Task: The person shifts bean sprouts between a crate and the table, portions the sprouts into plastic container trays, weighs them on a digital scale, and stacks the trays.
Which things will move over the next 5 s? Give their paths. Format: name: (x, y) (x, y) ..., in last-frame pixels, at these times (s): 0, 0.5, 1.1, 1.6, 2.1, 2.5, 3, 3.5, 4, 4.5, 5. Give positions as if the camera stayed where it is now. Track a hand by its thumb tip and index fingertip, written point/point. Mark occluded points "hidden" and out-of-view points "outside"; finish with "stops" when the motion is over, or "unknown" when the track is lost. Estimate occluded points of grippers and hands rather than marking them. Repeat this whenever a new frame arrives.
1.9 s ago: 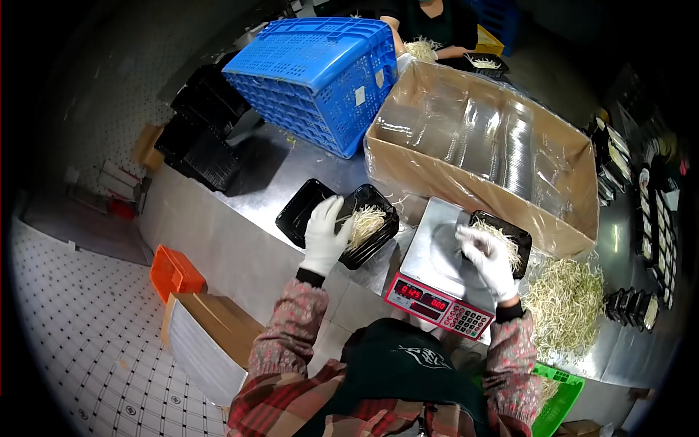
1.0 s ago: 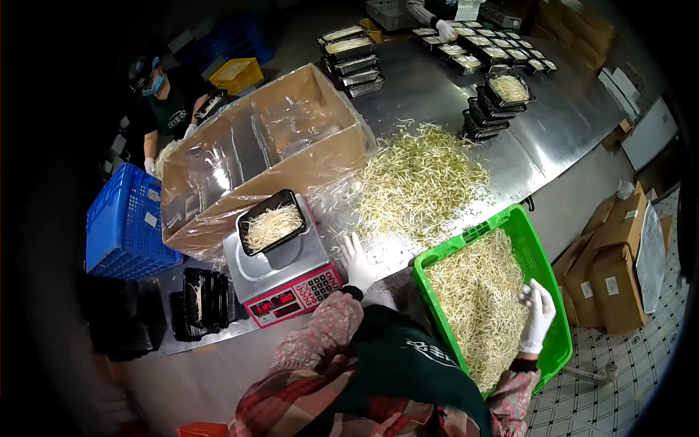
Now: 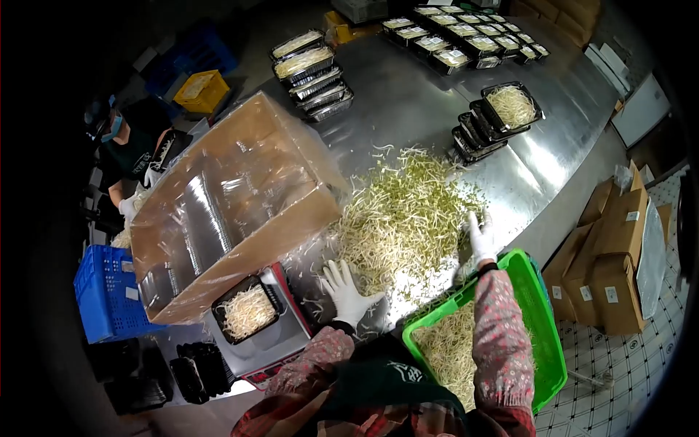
pile of greenish sprout scraps: (404, 222) (409, 207) (415, 222) (415, 222) (410, 219) (406, 226) (429, 262) (444, 245) (458, 228) stops
left hand: (383, 292)/(341, 261) (415, 222)/(405, 207) (552, 300)/(564, 281) (339, 245)/(312, 242) (388, 223)/(376, 202) (379, 171)/(365, 159) (415, 297)/(394, 252) (468, 223)/(467, 204) (552, 302)/(565, 259) (343, 297)/(314, 296) (322, 234)/(297, 241)
right hand: (470, 215)/(481, 208) (421, 205)/(415, 201) (566, 298)/(568, 290) (522, 234)/(532, 219) (454, 201)/(456, 189) (394, 157)/(391, 148) (460, 208)/(461, 197) (472, 210)/(468, 212) (561, 313)/(567, 308) (551, 305)/(544, 317) (552, 304)/(547, 317)

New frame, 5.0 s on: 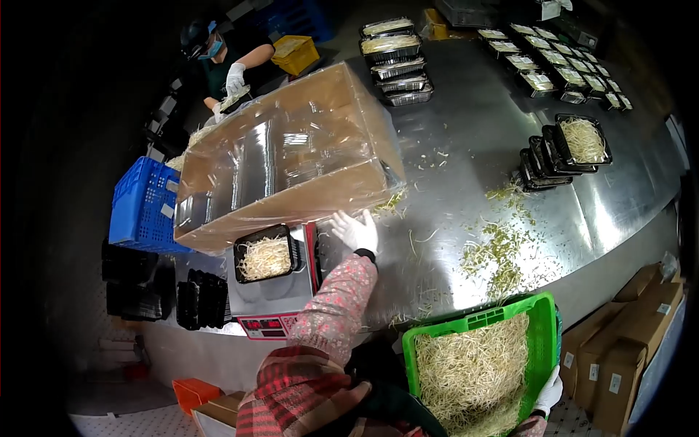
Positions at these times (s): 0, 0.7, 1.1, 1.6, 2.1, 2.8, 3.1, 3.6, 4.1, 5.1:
green plastic crate: (481, 371) (476, 368) (476, 371) (476, 383) (477, 385) (472, 387) (472, 384) (472, 376) (474, 377) (470, 382)
pile of greenish sprout scraps: (499, 251) (499, 251) (510, 249) (500, 261) (500, 261) (500, 261) (496, 265) (494, 266) (500, 271) (539, 349)
left hand: (364, 211)/(338, 210) (471, 206)/(474, 181) (489, 253)/(503, 237) (513, 182)/(513, 162) (515, 179)/(511, 159) (543, 230)/(553, 214) (518, 232)/(526, 220) (397, 327)/(405, 270) (487, 299)/(510, 248) (569, 283)/(567, 294)

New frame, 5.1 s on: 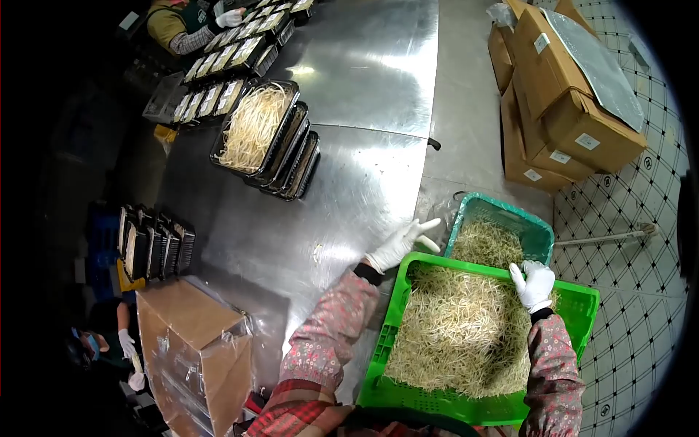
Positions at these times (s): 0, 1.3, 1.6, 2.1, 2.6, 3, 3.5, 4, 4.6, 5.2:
left hand: (412, 220)/(431, 215) (394, 275)/(379, 238) (442, 202)/(429, 177) (340, 259)/(340, 244) (352, 376)/(349, 361) (336, 388)/(332, 375) (391, 313)/(375, 300) (460, 357)/(463, 330) (447, 404)/(456, 391) (480, 394)/(488, 375)
right hand: (509, 266)/(524, 275) (511, 264)/(525, 273) (512, 263)/(525, 272) (511, 263)/(525, 272) (521, 276)/(524, 260) (582, 345)/(600, 329) (574, 337)/(573, 333) (523, 350)/(539, 325) (480, 407)/(476, 389) (494, 385)/(495, 368)

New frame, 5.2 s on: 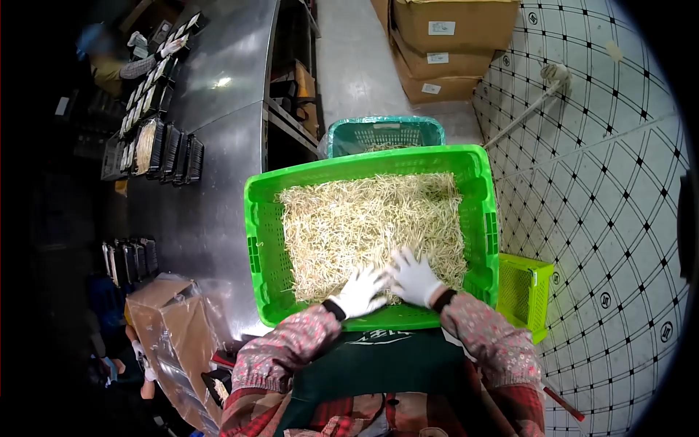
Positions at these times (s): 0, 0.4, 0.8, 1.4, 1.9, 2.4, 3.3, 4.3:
left hand: (385, 297)/(387, 275) (284, 261)/(276, 252) (260, 224)/(264, 229) (243, 234)/(251, 240) (242, 254)/(252, 261) (244, 258)/(254, 264) (243, 246)/(252, 251) (297, 229)/(289, 210)
right hand: (393, 284)/(389, 265) (469, 230)/(476, 213) (477, 205)/(482, 207) (500, 214)/(505, 210) (501, 233)/(506, 228) (506, 240)/(507, 236) (501, 225)/(506, 223) (401, 206)/(413, 174)

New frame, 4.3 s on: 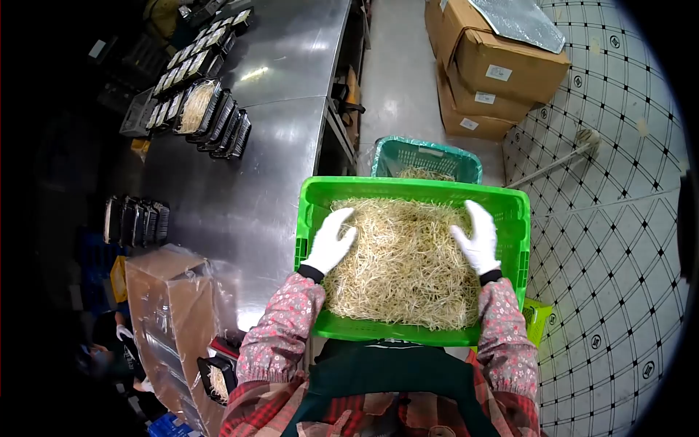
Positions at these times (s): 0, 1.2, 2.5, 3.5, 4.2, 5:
bunch of pale bean sprouts: hidden hidden hidden hidden (401, 300) (229, 291)
left hand: (352, 231)/(346, 210) (368, 234)/(366, 224) (381, 320)/(372, 279) (383, 322)/(391, 275) (381, 307)/(389, 286) (224, 318)/(231, 307)
right hand: (454, 229)/(470, 203) (377, 242)/(391, 224) (394, 313)/(397, 279) (425, 309)/(407, 281) (417, 306)/(407, 279) (232, 281)/(220, 245)

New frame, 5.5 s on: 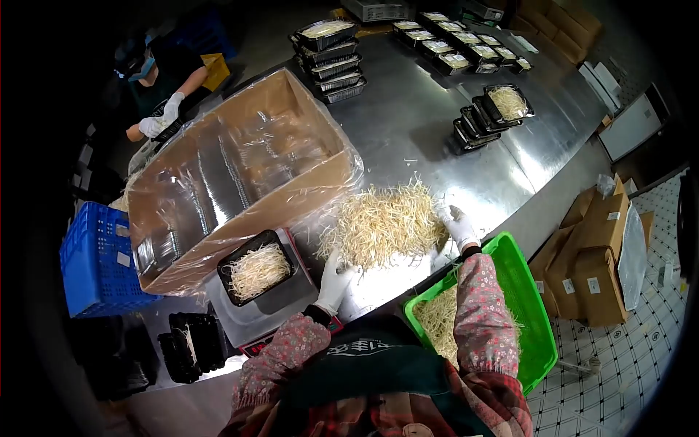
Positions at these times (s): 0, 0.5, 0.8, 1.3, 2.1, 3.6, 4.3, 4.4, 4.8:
bunch of pale bean sprouts: (388, 224) (392, 209) (394, 215) (385, 212) (403, 210) (387, 223) (394, 206) stops
left hand: (355, 266)/(338, 245) (379, 214)/(369, 204) (343, 224)/(335, 222) (384, 248)/(350, 219) (355, 241)/(355, 241) (332, 262)/(331, 254) (353, 238)/(353, 229) (348, 240)/(346, 230) (336, 265)/(326, 265)
right hand: (438, 213)/(450, 206) (409, 212)/(420, 192) (433, 207)/(441, 190) (423, 208)/(437, 180) (384, 238)/(394, 215) (390, 222)/(406, 206) (360, 246)/(365, 229) (356, 247)/(359, 223) (424, 200)/(434, 181)

